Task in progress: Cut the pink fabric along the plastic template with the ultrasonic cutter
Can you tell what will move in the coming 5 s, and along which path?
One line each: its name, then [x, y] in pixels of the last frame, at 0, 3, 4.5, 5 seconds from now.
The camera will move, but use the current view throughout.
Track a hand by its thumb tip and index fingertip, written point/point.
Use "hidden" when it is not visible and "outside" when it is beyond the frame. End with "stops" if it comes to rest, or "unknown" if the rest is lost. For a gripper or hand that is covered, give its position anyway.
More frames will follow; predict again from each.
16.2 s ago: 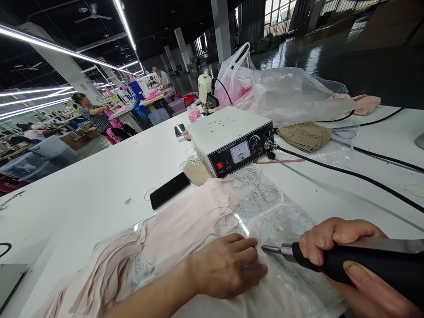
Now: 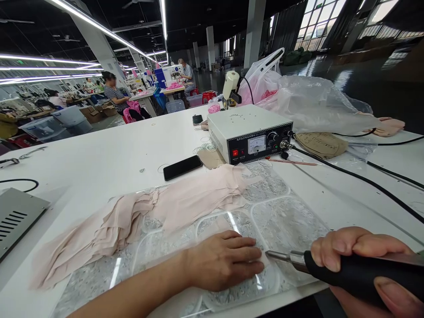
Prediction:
black handheld ultrasonic cutter: [354, 272] hidden [372, 250] [374, 254]
sheer pink fabric piece: [195, 300] [214, 253] [209, 257] [208, 254]
left hand: [255, 276]/[261, 268] [251, 257]/[250, 247] [244, 258]/[253, 251] [246, 257]/[248, 250]

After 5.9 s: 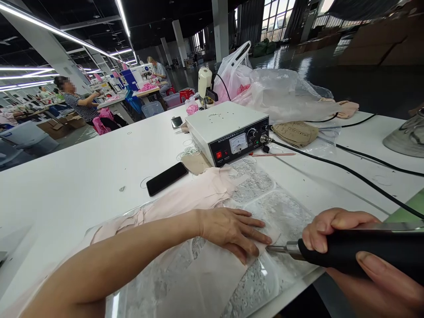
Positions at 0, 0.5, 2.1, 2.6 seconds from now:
right hand: [362, 250]/[341, 228] [353, 248]/[339, 235] unknown

